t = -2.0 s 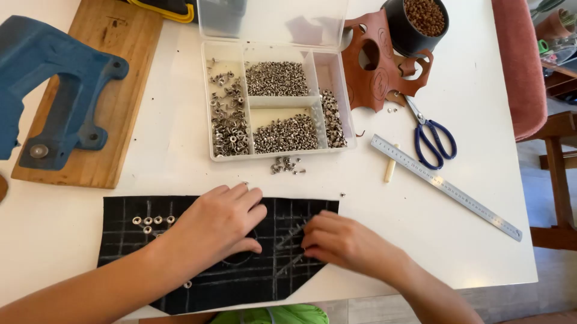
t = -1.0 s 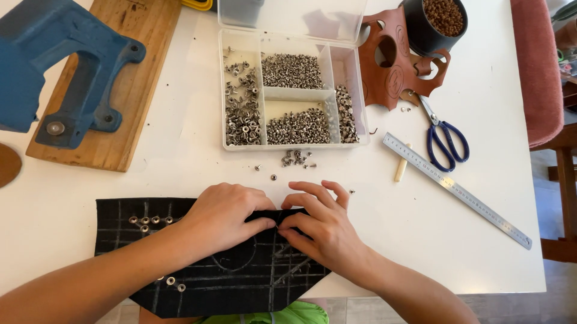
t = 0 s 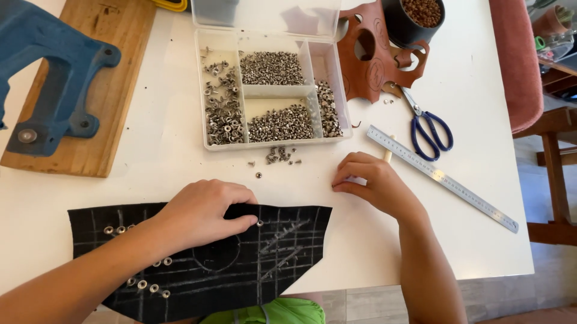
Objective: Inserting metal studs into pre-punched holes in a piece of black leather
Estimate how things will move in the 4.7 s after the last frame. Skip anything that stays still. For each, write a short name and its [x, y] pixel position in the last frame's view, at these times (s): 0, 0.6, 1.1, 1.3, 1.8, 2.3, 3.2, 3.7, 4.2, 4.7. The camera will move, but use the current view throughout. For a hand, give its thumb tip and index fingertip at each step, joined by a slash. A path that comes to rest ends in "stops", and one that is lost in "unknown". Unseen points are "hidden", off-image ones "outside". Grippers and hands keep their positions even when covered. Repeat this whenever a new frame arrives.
black leather piece with chalk grid: [206, 259] [207, 257] [207, 257] [208, 258] [208, 258] [208, 262] [193, 260] stops
left hand: [249, 220]/[250, 214] [256, 220]/[257, 209] [255, 219]/[258, 209] [254, 217]/[258, 207] [258, 218]/[264, 211] [260, 221]/[267, 215] [248, 223]/[255, 210] [250, 224]/[259, 211] [251, 231]/[256, 223] [246, 218]/[246, 212]
right hand: [335, 187]/[337, 185] [287, 218]/[283, 217] [276, 223]/[274, 220] [273, 223]/[274, 224] [269, 221]/[272, 217] [270, 223]/[269, 206] [282, 230]/[289, 225] [263, 229]/[275, 224] [268, 229]/[283, 217] [294, 173]/[299, 167]

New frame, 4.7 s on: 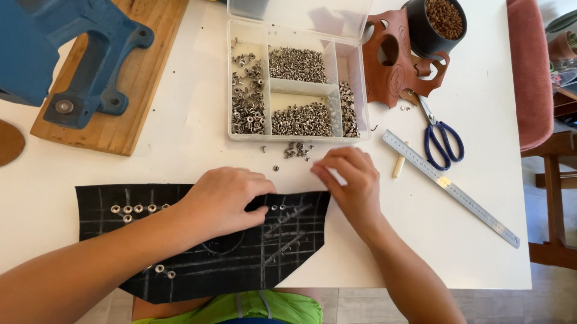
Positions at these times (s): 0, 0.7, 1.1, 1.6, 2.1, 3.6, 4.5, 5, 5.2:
black leather piece with chalk grid: [209, 247] [220, 240] [237, 242] [232, 240] [222, 242] [215, 242] [211, 245] [196, 240] [196, 241]
left hand: [262, 209]/[262, 203] [286, 208]/[284, 196] [286, 208]/[284, 200] [285, 206]/[284, 197] [288, 205]/[286, 200] [281, 201]/[286, 196] [280, 204]/[284, 198] [279, 203]/[278, 194] [294, 199]/[289, 193]
right hand: [313, 168]/[318, 164] [350, 178]/[348, 176] [327, 202]/[323, 199] [311, 215]/[313, 216] [297, 214]/[305, 205] [306, 207]/[309, 203] [320, 164]/[321, 153] [348, 164]/[347, 153] [348, 167]/[340, 166]

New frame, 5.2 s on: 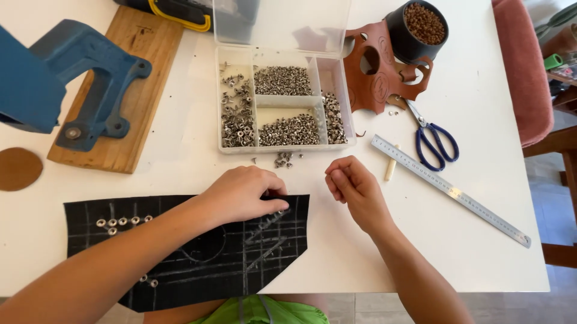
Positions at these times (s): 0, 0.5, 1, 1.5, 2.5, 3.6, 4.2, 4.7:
black leather piece with chalk grid: [194, 249] [197, 248] [195, 249] [195, 249] [194, 249] [227, 255] [227, 259] [229, 275]
left hand: [285, 206]/[281, 201] [283, 195]/[281, 193] [284, 197]/[283, 197] [282, 202]/[282, 198] [274, 201]/[275, 197] [285, 196]/[280, 190] [288, 204]/[283, 199] [297, 242]/[296, 226]
right hand: [337, 172]/[329, 172] [297, 209]/[299, 203] [292, 214]/[294, 208] [306, 188]/[308, 179] [321, 186]/[319, 188] [295, 203]/[300, 199] [317, 185]/[327, 175] [293, 169]/[292, 167]

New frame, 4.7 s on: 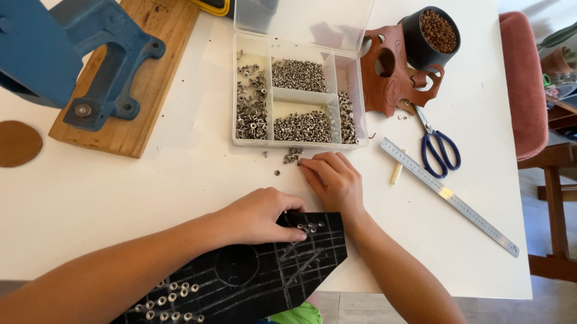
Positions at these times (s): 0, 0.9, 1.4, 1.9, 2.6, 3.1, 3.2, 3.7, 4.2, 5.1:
black leather piece with chalk grid: [233, 268] [229, 247] [228, 247] [231, 258] [231, 247] [230, 245] [229, 246] [229, 245] [228, 245] [234, 280]
left hand: [305, 238]/[302, 223] [288, 197]/[289, 190] [289, 198]/[290, 193] [294, 225]/[299, 212] [284, 203]/[285, 196] [284, 199]/[281, 195] [285, 200]/[281, 197] [285, 200]/[283, 197] [287, 200]/[284, 198] [289, 269]/[286, 241]
right hand: [303, 165]/[302, 162] [289, 202]/[303, 202] [290, 204]/[322, 198] [287, 184]/[284, 163] [309, 171]/[305, 169] [318, 205]/[316, 201] [299, 214]/[299, 207] [288, 212]/[289, 213] [289, 208]/[292, 207] [304, 169]/[299, 155]

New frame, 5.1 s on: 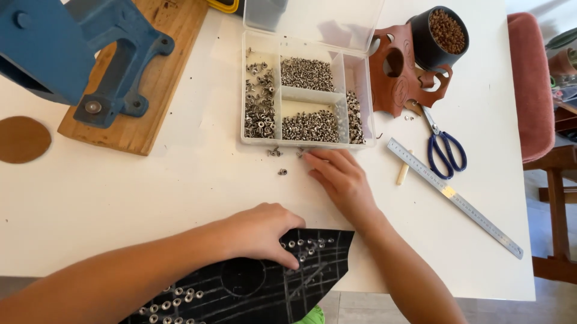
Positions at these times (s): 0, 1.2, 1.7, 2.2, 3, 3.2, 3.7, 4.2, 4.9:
black leather piece with chalk grid: [240, 279] [239, 259] [248, 219] [275, 227] [286, 227] [275, 234] [246, 253] [253, 251] [293, 254]
left hand: [295, 268]/[291, 241] [298, 237]/[297, 213] [290, 177]/[288, 164] [293, 181]/[294, 169] [299, 175]/[297, 165] [264, 192]/[257, 174] [193, 242]/[182, 224] [200, 251]/[190, 230] [260, 240]/[258, 226]
right hand: [311, 168]/[306, 155] [290, 167]/[291, 168] [323, 196]/[328, 189] [305, 187]/[307, 182] [316, 181]/[337, 185] [340, 160]/[342, 159] [287, 175]/[288, 172] [323, 171]/[319, 158] [307, 213]/[304, 215]

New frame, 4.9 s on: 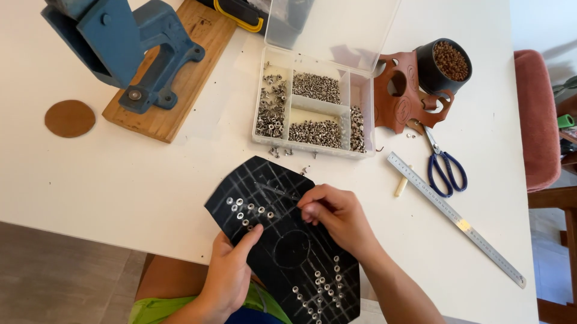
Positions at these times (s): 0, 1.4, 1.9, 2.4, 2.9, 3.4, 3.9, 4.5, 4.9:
left hand: [260, 226]/[259, 215] [249, 221]/[253, 207] [246, 216]/[252, 203] [247, 221]/[253, 207] unknown
right hand: [305, 204]/[301, 206] [272, 216]/[285, 211] [292, 190]/[305, 182] [293, 191]/[307, 180] [274, 217]/[290, 203] [276, 221]/[294, 203] [273, 220]/[292, 201] [286, 191]/[306, 177] [280, 170]/[290, 165]

